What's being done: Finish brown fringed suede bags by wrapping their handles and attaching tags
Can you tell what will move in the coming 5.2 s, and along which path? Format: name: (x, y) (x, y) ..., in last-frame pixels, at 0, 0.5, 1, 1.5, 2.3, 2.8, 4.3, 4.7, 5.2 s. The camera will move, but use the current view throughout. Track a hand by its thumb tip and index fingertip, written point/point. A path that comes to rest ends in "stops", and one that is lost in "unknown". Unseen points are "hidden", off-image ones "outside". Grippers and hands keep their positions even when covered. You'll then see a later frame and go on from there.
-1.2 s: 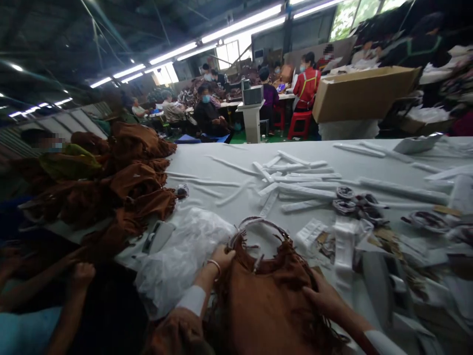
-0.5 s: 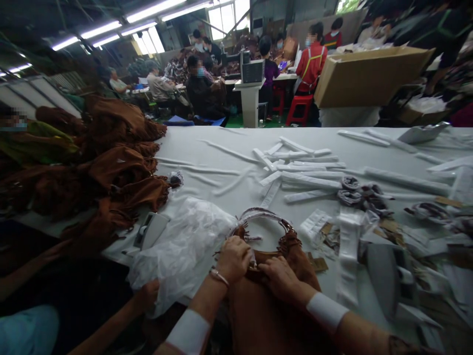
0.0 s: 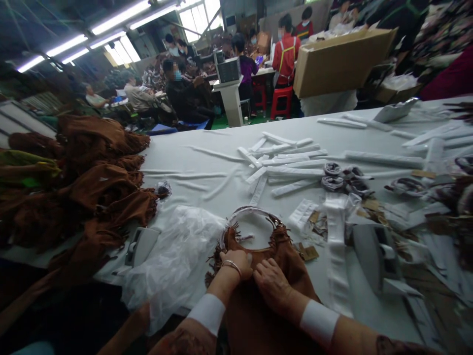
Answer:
brown fringed suede bag with ring handles: (262, 291) (263, 290) (270, 291) (266, 270) (271, 269) (297, 270) (281, 292) (264, 276) (265, 276)
small cardboard hang tag with string: hidden hidden hidden hidden (315, 241) (358, 243) (259, 251) (260, 253) (260, 255)
left hand: (255, 267)/(249, 262) (226, 239)/(229, 242) (230, 244)/(232, 241) (240, 239)/(240, 247) (244, 245)/(239, 252) (298, 240)/(297, 238) (252, 242)/(254, 248) (229, 245)/(233, 245) (234, 246)/(238, 244)
right hand: (258, 277)/(256, 280) (258, 282)/(258, 283) (268, 292)/(269, 291) (278, 267)/(280, 263) (310, 250)/(309, 247) (362, 234)/(345, 234) (255, 249)/(252, 252) (246, 242)/(249, 249) (244, 244)/(238, 248)

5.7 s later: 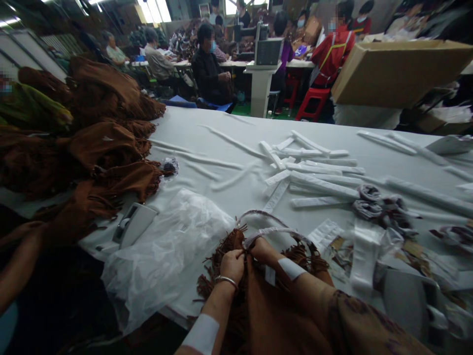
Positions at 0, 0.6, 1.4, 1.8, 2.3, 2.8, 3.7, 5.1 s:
small cardboard hang tag with string: (270, 276) (269, 276) hidden hidden hidden hidden hidden (206, 247)
left hand: (242, 255)/(246, 250) (241, 253)/(246, 252) (234, 248)/(237, 252) (239, 253)/(242, 255) (241, 256)/(247, 252) (238, 256)/(238, 258) (253, 254)/(253, 246) (214, 246)/(209, 255)
right hand: (250, 253)/(242, 250) (253, 257)/(245, 257) (259, 262)/(257, 266) (256, 257)/(249, 257) (249, 254)/(247, 257) (259, 264)/(257, 267) (265, 254)/(261, 256) (293, 238)/(288, 240)

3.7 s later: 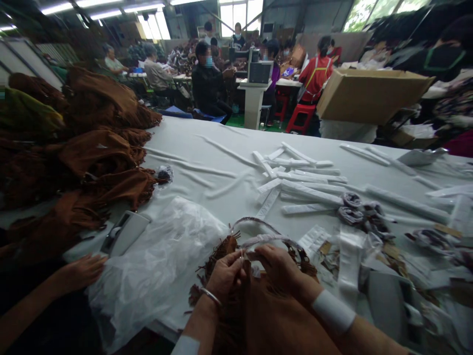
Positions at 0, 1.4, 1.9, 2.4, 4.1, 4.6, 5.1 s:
brown fringed suede bag with ring handles: (266, 308) (271, 305) (285, 310) (330, 352) hidden (345, 300) outside
small cardboard hang tag with string: hidden (200, 254) (234, 257) hidden hidden hidden hidden
coiled brown strap in white wrapping: (350, 214) (350, 214) (350, 214) (350, 214) (351, 211) (341, 273) (331, 276)
left hand: (245, 259)/(246, 252) (207, 253)/(202, 262) (227, 249)/(222, 248) (295, 262)/(301, 262) unknown
right hand: (257, 258)/(253, 261) (284, 243)/(279, 246) (308, 240)/(303, 242) (337, 265)/(325, 250) (359, 212)/(360, 211) (383, 296)/(361, 276) (375, 325)/(356, 293)

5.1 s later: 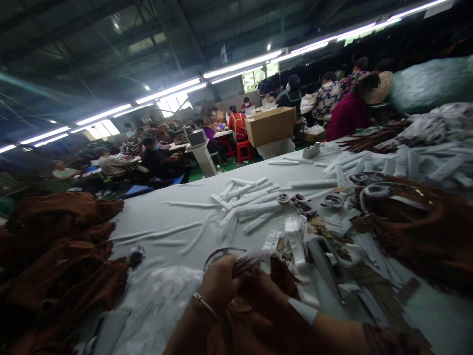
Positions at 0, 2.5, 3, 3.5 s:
brown fringed suede bag with ring handles: (248, 320) (261, 341) (259, 325) (262, 336)
coiled brown strap in white wrapping: (249, 263) (261, 262) (272, 268) (265, 284)
left hand: (243, 275)/(243, 271) (263, 260)/(257, 270) (251, 249)/(246, 247) (254, 250)/(250, 259)
right hand: (241, 274)/(237, 264) (267, 296)/(262, 282) (269, 282)/(270, 285) (263, 296)/(262, 288)

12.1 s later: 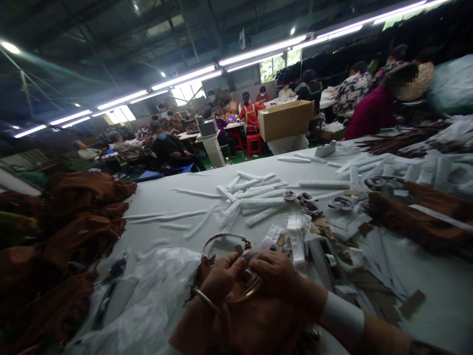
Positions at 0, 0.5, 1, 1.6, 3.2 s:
brown fringed suede bag with ring handles: (255, 316) (251, 317) (250, 320) (245, 323) (259, 299)
coiled brown strap in white wrapping: (250, 261) (246, 269) (251, 273) (245, 277) (254, 252)
left hand: (249, 259)/(248, 267) (252, 273)/(251, 281) (251, 281)/(250, 288) (250, 280)/(250, 290) (246, 262)/(248, 261)
right hand: (253, 272)/(249, 272) (249, 267)/(246, 272) (250, 273)/(250, 277) (253, 285)/(244, 278) (338, 312)/(346, 321)

